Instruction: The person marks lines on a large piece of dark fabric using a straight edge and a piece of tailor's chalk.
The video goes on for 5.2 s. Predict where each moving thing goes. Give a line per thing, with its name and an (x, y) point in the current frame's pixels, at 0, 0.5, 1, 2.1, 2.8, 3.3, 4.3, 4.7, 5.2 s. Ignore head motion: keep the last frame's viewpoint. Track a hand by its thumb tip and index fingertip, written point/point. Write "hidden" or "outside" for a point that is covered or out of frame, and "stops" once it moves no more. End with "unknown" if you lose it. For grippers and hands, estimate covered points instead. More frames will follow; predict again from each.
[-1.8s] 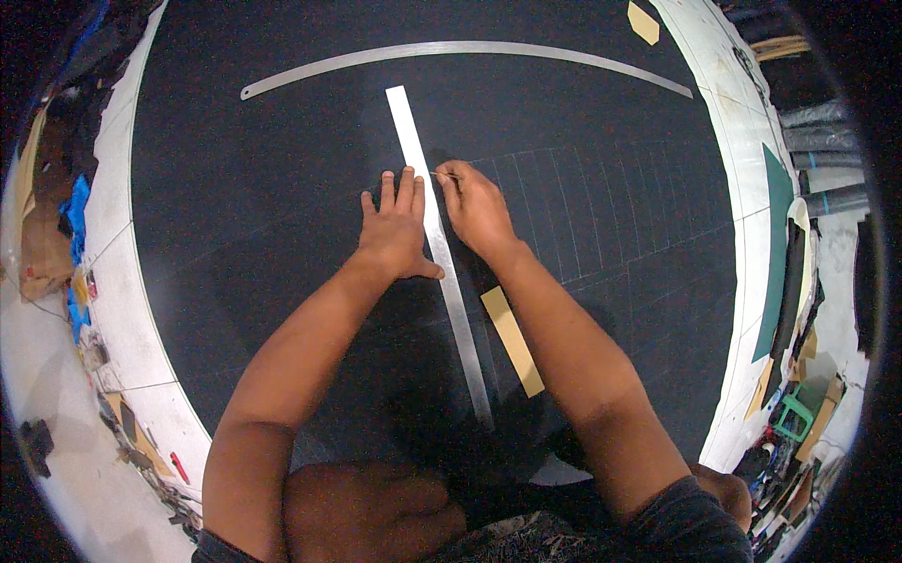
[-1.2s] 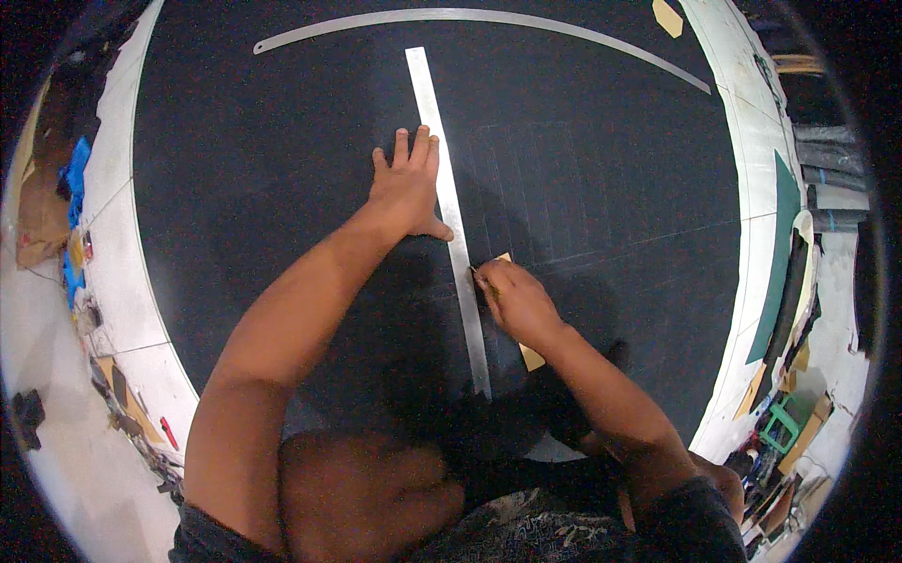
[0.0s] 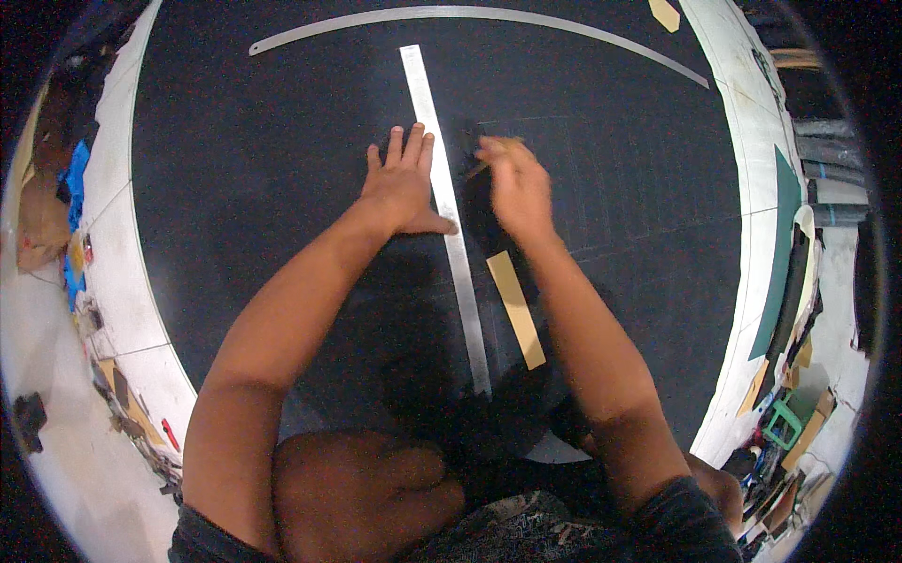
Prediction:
shorter steel ruler: (450, 217) (431, 218) stops
tan cardboard template strip: (516, 310) (528, 310) (518, 294) (455, 208) (478, 221) (480, 335) (478, 333) (506, 309) (506, 309)
thin marking pen: (483, 165) (537, 264) (524, 250) (462, 156) (487, 165) (491, 291) (489, 290) (513, 229) (447, 131)
left hand: (444, 233)/(426, 134) (433, 232)/(409, 132) (427, 233)/(408, 134) (425, 236)/(410, 136) (427, 235)/(411, 133) (423, 241)/(407, 134) unknown
right hand: (493, 151)/(487, 148) (517, 276)/(537, 264) (505, 249)/(515, 245) (448, 155)/(455, 152) (469, 166)/(471, 166) (476, 289)/(479, 283) (473, 286)/(477, 280) (533, 212)/(521, 218) (447, 130)/(447, 123)

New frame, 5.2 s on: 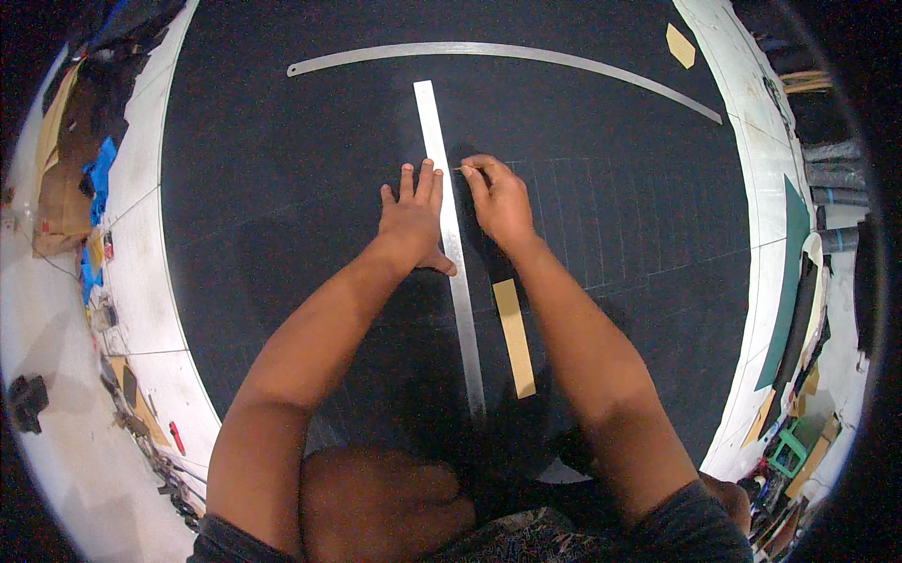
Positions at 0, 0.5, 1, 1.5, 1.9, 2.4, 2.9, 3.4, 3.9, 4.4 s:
shorter steel ruler: (454, 255) (455, 252) (454, 253) hidden hidden hidden (450, 268) (433, 261) stops
thin marking pen: (468, 169) (461, 205) (480, 301) (481, 304) (483, 305) (468, 181) (549, 277) (474, 258) hidden hidden
right hand: (468, 168)/(469, 160) (465, 214)/(460, 204) (482, 307)/(478, 298) (480, 307)/(480, 300) (481, 308)/(480, 300) (476, 188)/(471, 180) (551, 269)/(536, 266) (480, 250)/(458, 227) (517, 83)/(513, 78) (591, 140)/(581, 121)

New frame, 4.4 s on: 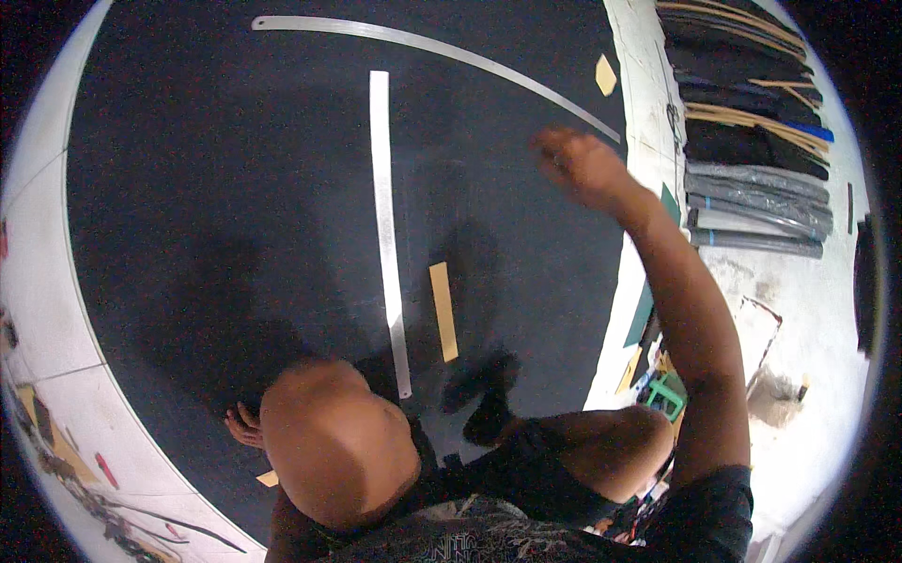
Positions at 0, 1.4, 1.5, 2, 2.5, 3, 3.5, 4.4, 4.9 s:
tan cardboard template strip: (444, 311) (444, 311) (444, 311) (444, 311) (444, 311) (438, 302) (425, 290) (400, 231) (398, 231)
thin marking pen: hidden hidden hidden hidden (479, 257) (445, 294) (434, 266) (402, 198) (399, 198)
left hand: (311, 410)/(281, 410) (189, 457)/(157, 438) (205, 447)/(170, 425) (239, 355)/(207, 323) (371, 219)/(361, 141) (367, 231)/(365, 144) (359, 237)/(361, 151) unknown
right hand: (546, 163)/(539, 146) (511, 409)/(503, 399) (514, 433)/(504, 425) (530, 457)/(512, 448) (473, 273)/(482, 270) (420, 294)/(440, 293) (416, 261)/(423, 252) (392, 196)/(400, 184) (390, 195)/(397, 183)

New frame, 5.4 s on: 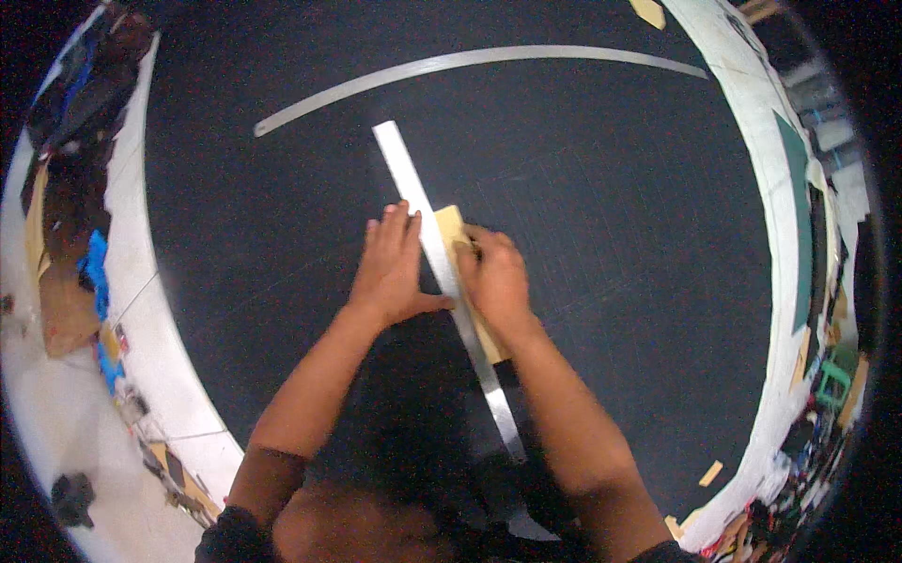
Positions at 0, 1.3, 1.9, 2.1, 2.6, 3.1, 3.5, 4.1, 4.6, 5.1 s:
shorter steel ruler: (451, 290) (464, 312) (468, 316) (467, 317) (467, 313) (460, 304) (456, 300) (461, 306) stops
tan cardboard template strip: (469, 286) (522, 400) (518, 399) (516, 401) (533, 385) stops
thin marking pen: hidden (535, 361) (526, 358) (526, 360) (580, 351) (475, 224) (453, 209) (503, 353) (506, 354) (485, 218)
right hand: (464, 245)/(472, 230) (519, 362)/(525, 347) (514, 359)/(521, 346) (513, 359)/(520, 347) (568, 340)/(569, 334) (474, 224)/(476, 215) (448, 211)/(452, 203) (506, 360)/(503, 347) (508, 360)/(506, 348) (486, 232)/(479, 223)

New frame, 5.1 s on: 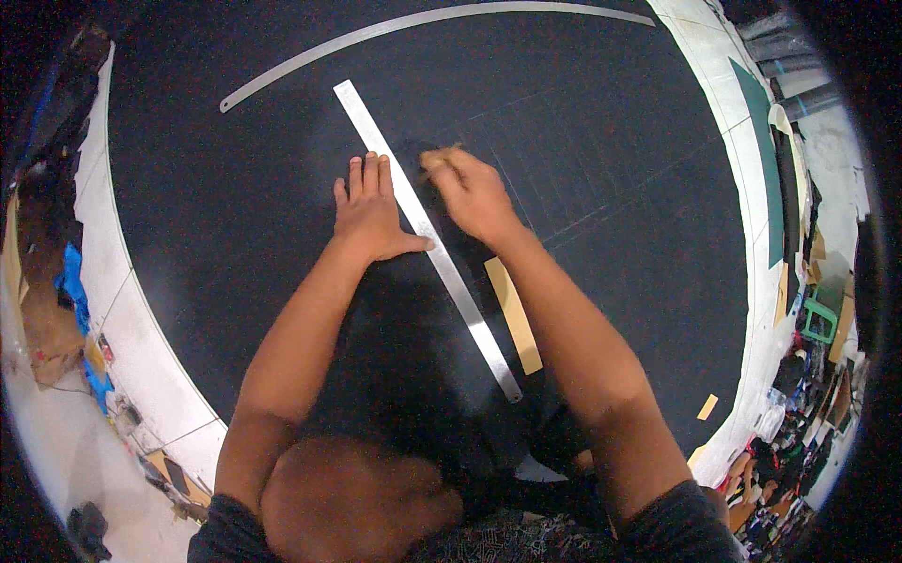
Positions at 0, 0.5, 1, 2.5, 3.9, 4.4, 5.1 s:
shorter steel ruler: (430, 241) (422, 250) hidden (420, 251) stops
tan cardboard template strip: (514, 315) (517, 313) (474, 262) (479, 293) (490, 347) (496, 330) (478, 332)
thin marking pen: (441, 156) (531, 285) (487, 229) (492, 257) (491, 311) (520, 306) (404, 158)
right hand: (443, 168)/(436, 163) (517, 293)/(531, 287) (468, 229)/(472, 220) (471, 257)/(475, 244) (478, 314)/(481, 300) (509, 299)/(512, 288) (400, 161)/(400, 153)

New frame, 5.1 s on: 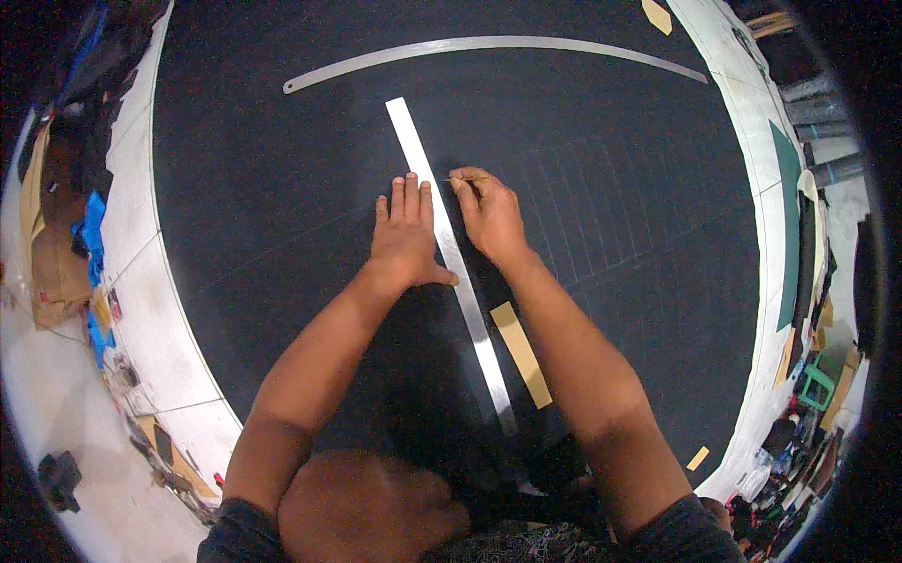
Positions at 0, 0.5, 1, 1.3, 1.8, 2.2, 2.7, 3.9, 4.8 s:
shorter steel ruler: (457, 267) (457, 266) (459, 272) (458, 271) (456, 272) (454, 273) (436, 276) (437, 276) hidden
tan cardboard template strip: (521, 355) (521, 355) (521, 355) (521, 355) (521, 355) (521, 355) (526, 353) (451, 261) (500, 385)
thin marking pen: (461, 179) (450, 193) (495, 319) (499, 320) (450, 196) (539, 299) (531, 321) (460, 208) (509, 337)
left hand: (450, 282)/(421, 182) (451, 281)/(423, 183) (452, 278)/(420, 179) (449, 278)/(421, 180) (448, 279)/(422, 180) (447, 275)/(416, 179) (427, 280)/(396, 184) (427, 286)/(403, 187) unknown
right hand: (457, 180)/(457, 173) (452, 196)/(451, 190) (497, 325)/(491, 314) (496, 326)/(492, 315) (454, 199)/(451, 193) (543, 297)/(539, 287) (514, 328)/(528, 320) (444, 215)/(454, 210) (498, 335)/(498, 329)

